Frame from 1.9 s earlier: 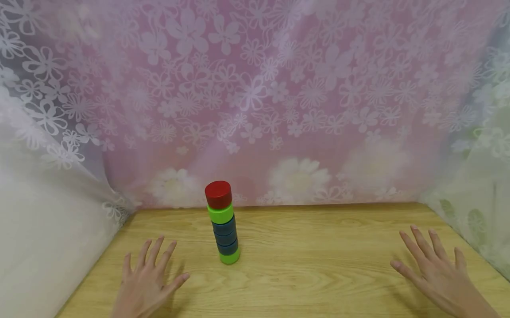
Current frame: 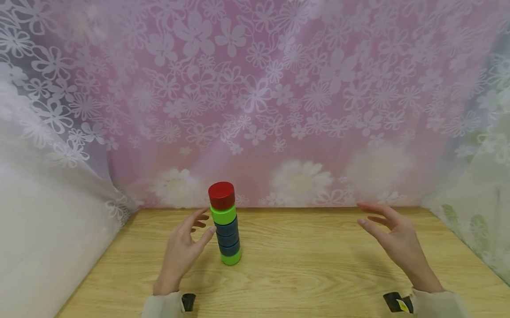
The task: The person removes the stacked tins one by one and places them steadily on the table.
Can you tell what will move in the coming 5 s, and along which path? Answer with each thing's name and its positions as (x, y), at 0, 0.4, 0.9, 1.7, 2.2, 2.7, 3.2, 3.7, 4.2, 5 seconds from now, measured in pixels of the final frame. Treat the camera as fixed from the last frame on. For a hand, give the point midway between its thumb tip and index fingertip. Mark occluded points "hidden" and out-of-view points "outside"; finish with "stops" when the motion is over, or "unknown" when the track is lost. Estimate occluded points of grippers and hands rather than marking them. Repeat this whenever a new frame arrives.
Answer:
left hand: (218, 217) (221, 214) (226, 213) (229, 214) stops
right hand: (362, 211) (358, 211) (341, 209) (310, 204) (289, 202) (274, 199) (256, 200) (243, 197) (233, 194) (229, 194)

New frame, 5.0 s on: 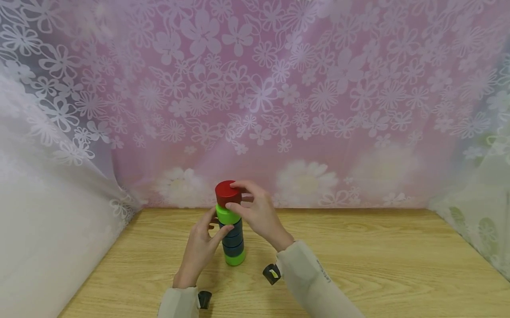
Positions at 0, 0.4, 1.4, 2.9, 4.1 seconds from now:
red round tin: (228, 193) (237, 194) (257, 199) (273, 213) (283, 224)
right hand: (234, 194) (242, 196) (263, 201) (279, 216) (289, 225)

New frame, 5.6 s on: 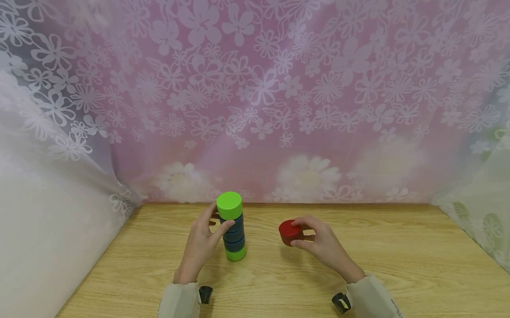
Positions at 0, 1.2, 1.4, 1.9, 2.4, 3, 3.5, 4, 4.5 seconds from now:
red round tin: (291, 232) (295, 241) (295, 242) (294, 246) stops
left hand: (235, 210) (235, 211) (235, 210) (234, 210) (234, 211) (235, 211) (239, 219) stops
right hand: (295, 232) (299, 241) (299, 243) (297, 247) (300, 245) (296, 228) (291, 214) (282, 208) (266, 204)

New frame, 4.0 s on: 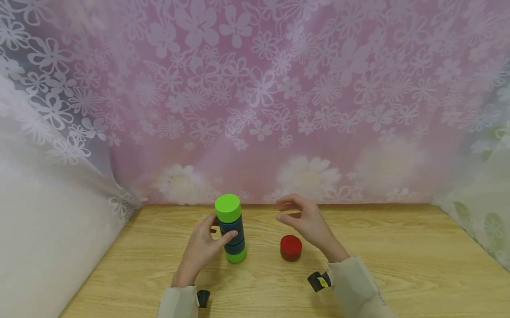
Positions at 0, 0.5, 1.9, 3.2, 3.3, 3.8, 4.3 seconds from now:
green round tin: (228, 208) (228, 208) (228, 208) (234, 206) (236, 206) (249, 205) (259, 208)
right hand: (281, 209) (266, 205) (243, 204) (240, 205) (242, 204) (254, 205) (263, 207)

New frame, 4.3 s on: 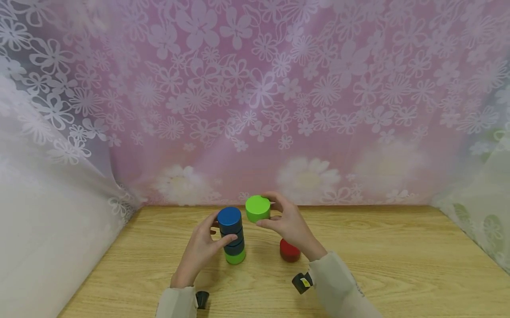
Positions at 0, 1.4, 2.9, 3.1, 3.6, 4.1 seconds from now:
green round tin: (258, 208) (277, 219) (296, 228) (298, 230) (306, 232) (310, 236)
right hand: (262, 208) (282, 218) (301, 227) (303, 228) (310, 231) (314, 235)

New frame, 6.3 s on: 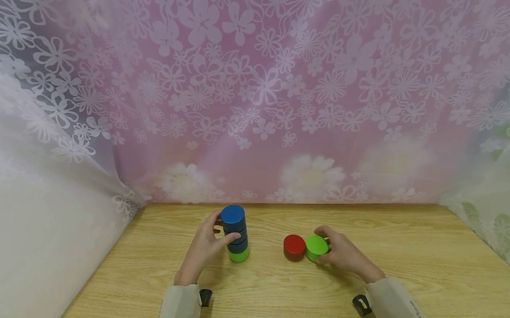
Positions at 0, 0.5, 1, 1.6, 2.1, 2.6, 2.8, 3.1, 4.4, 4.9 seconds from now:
left hand: (241, 220) (241, 221) (241, 226) (242, 232) stops
right hand: (319, 247) (322, 233) (321, 224) (309, 219) (299, 215) (288, 216) (284, 215) (278, 214) (253, 216) (247, 216)

